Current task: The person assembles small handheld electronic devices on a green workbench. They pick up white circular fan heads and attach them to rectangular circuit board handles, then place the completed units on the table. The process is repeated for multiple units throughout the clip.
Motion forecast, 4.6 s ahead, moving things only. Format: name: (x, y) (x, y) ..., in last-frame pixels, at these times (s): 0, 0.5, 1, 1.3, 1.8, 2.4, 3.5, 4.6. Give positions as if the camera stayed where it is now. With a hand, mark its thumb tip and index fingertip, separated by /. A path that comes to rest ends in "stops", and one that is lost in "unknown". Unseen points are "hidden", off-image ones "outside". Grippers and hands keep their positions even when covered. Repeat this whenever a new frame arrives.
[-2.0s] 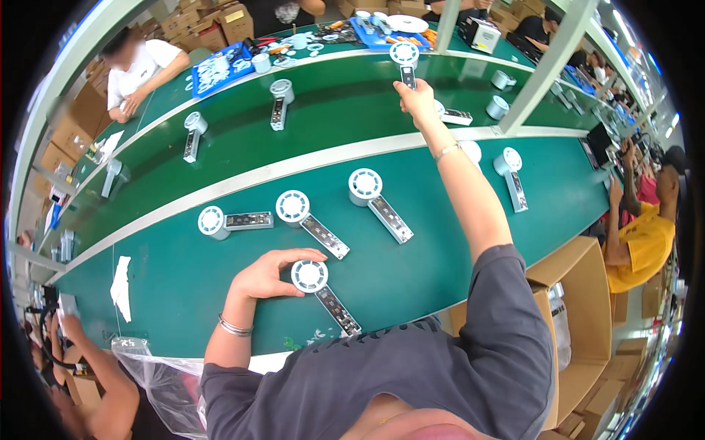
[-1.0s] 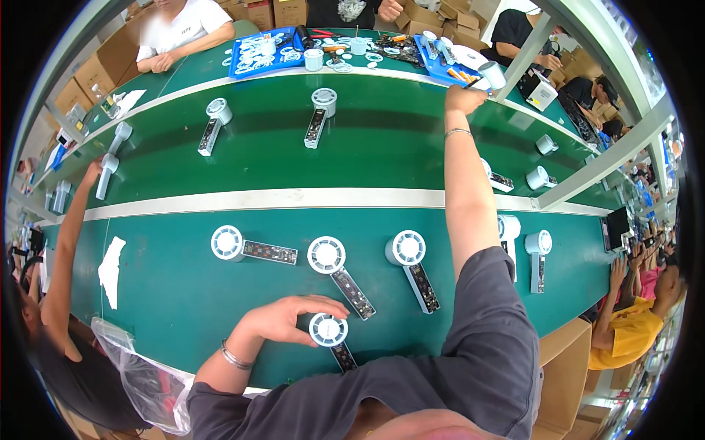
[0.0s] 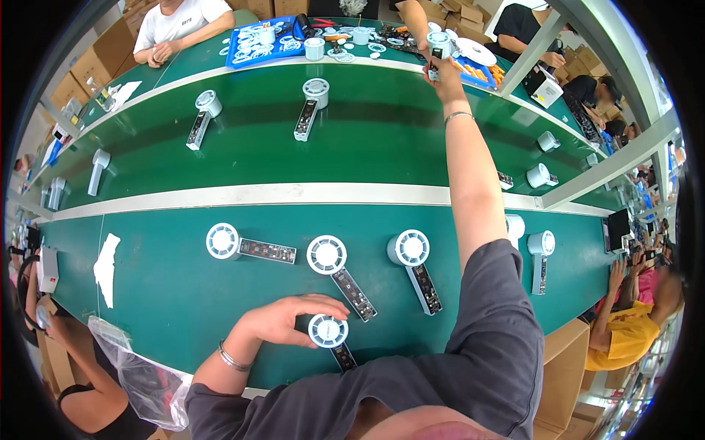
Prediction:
pale blue handheld fan: (335, 341) (333, 344) (287, 306) (287, 303) (287, 303) (335, 262) (503, 168) (503, 184)
pale blue handheld fan: (247, 245) (247, 245) (247, 245) (244, 239) (234, 217) (206, 208) (328, 162) (339, 167)
pale blue handheld fan: (503, 178) (503, 178) (469, 164) (475, 166) (470, 226) stops
left hand: (318, 350)/(343, 321) (315, 348)/(342, 321) (261, 302)/(273, 257) (247, 253)/(237, 267) (251, 221)/(230, 236) (198, 211)/(215, 204) (330, 188)/(340, 171) (347, 201)/(337, 167)
right hand: (429, 57)/(438, 55) (436, 48)/(436, 52) (475, 179)/(476, 167) (468, 177)/(479, 174) (373, 313)/(381, 286) (325, 279)/(323, 256) (505, 188)/(488, 160) (493, 204)/(486, 169)

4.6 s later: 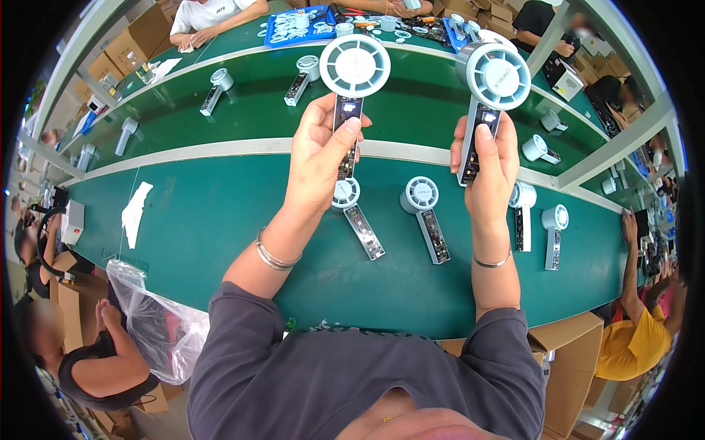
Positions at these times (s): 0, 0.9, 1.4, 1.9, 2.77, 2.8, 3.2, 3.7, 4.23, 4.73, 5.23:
pale blue handheld fan: (487, 107) (563, 179) (566, 179) (565, 166) (543, 136) (541, 135) (512, 117) (496, 110) (483, 107) (482, 104) (487, 118)
pale blue handheld fan: (351, 97) (313, 104) (311, 103) (317, 102) (327, 95) (328, 95) (334, 95) (334, 94) (337, 95) (332, 94) (326, 93)
left hand: (356, 117)/(351, 99) (326, 160)/(320, 104) (325, 161)/(315, 103) (328, 145)/(322, 102) (334, 120)/(330, 99) (334, 120)/(329, 99) (340, 116)/(334, 96) stops
right hand: (481, 126)/(476, 104) (527, 203)/(542, 152) (528, 210)/(542, 154) (535, 197)/(550, 144) (521, 163)/(532, 122) (519, 162)/(530, 121) (505, 140)/(502, 117) (489, 133)/(487, 111) (477, 128)/(476, 106) (474, 127)/(474, 105) unknown

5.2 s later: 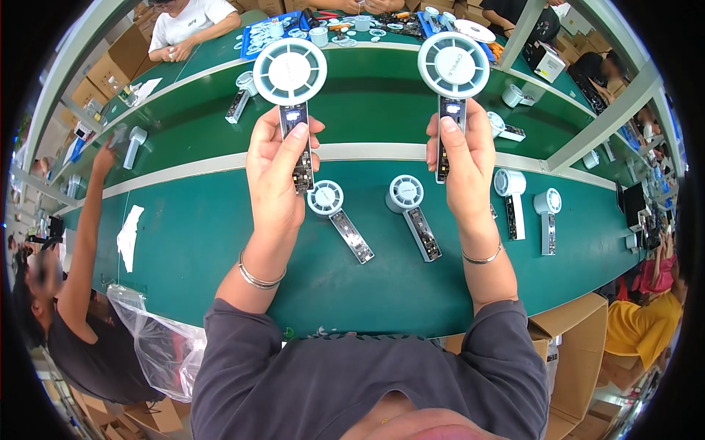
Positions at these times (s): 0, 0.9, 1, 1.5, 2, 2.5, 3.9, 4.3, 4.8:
pale blue handheld fan: (463, 109) (474, 134) (493, 187) (459, 310) (467, 299) outside (592, 148) (637, 284) (629, 268)
pale blue handheld fan: (293, 103) (288, 140) (273, 185) (269, 310) (267, 290) (94, 342) (178, 147) (121, 348) (187, 166)
left hand: (303, 125)/(297, 107) (287, 168)/(281, 140) (274, 212)/(262, 179) (251, 337)/(249, 309) (252, 319)/(250, 292) (134, 338)/(109, 311) (218, 195)/(189, 177) (181, 348)/(127, 319) (230, 208)/(188, 192)

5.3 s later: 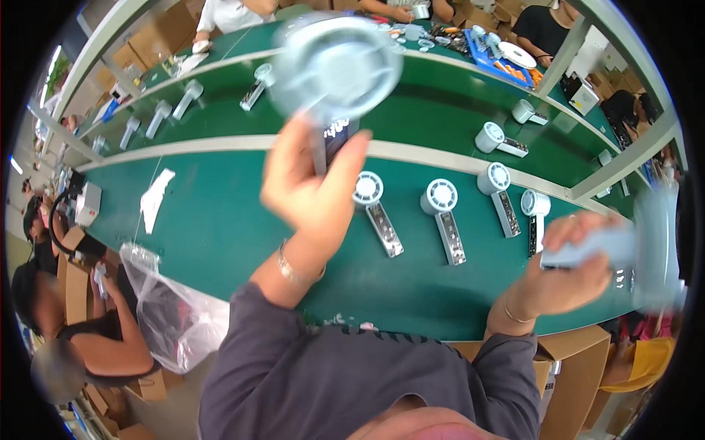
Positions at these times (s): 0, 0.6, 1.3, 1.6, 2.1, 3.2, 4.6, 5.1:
pale blue handheld fan: (626, 249) (625, 357) (615, 368) (606, 372) (616, 349) (623, 244) (506, 311) hidden
pale blue handheld fan: (336, 93) (281, 231) (118, 253) (159, 227) (138, 307) (359, 74) (326, 81) (326, 81)
left hand: (340, 144)/(298, 112) (267, 262)/(258, 235) (156, 318)/(133, 258) (207, 264)/(178, 204) (168, 316)/(125, 274) (356, 78)/(356, 76) (356, 216)/(358, 182) (351, 214)/(352, 185)
right hand: (605, 318)/(618, 269) (590, 355)/(620, 303) (586, 409)/(632, 356) (589, 381)/(635, 329) (615, 374)/(644, 329) (611, 243)/(614, 207) (503, 329)/(508, 321) (602, 374)/(656, 321)

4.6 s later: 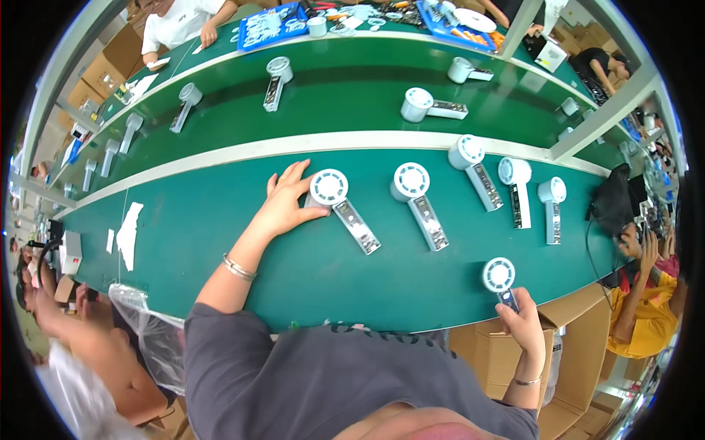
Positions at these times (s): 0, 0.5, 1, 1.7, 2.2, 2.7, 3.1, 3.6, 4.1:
pale blue handheld fan: (502, 285) hidden (634, 341) (642, 246) (646, 265) (640, 233) (603, 212) (505, 95) (400, 37)
right hand: (502, 305)/(506, 295) (615, 359)/(668, 298) (614, 365)/(657, 303) (617, 312)/(640, 252) (616, 334)/(646, 258) (631, 258)/(623, 215) (603, 231)/(587, 219) (503, 115)/(495, 112) (392, 38)/(399, 41)

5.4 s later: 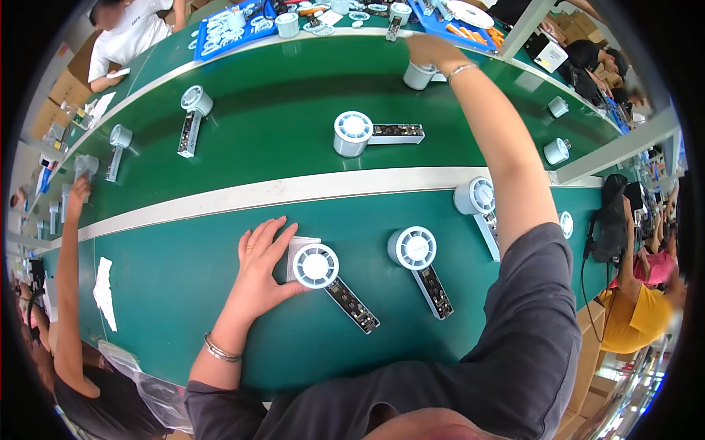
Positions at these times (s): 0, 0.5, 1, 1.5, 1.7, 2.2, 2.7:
pale blue handheld fan: (425, 75) (436, 89) (548, 187) (543, 246) stops
pale blue handheld fan: (373, 134) (373, 134) (373, 134) (339, 125) (251, 154) (207, 270) (217, 317)
small white paper card: (300, 256) (300, 256) (300, 256) (300, 256) (300, 256) (308, 288) (396, 330)
left hand: (306, 287)/(295, 230) (320, 284)/(307, 233) (310, 202)/(290, 150) (334, 135)/(312, 105) (238, 167)/(215, 142) (200, 281)/(179, 240) (279, 418)/(278, 411)
right hand: (413, 52)/(410, 47) (443, 90)/(441, 85) (539, 183)/(545, 188) (508, 232)/(513, 215) (351, 335)/(339, 318) (312, 352)/(306, 322) (443, 384)/(442, 377)

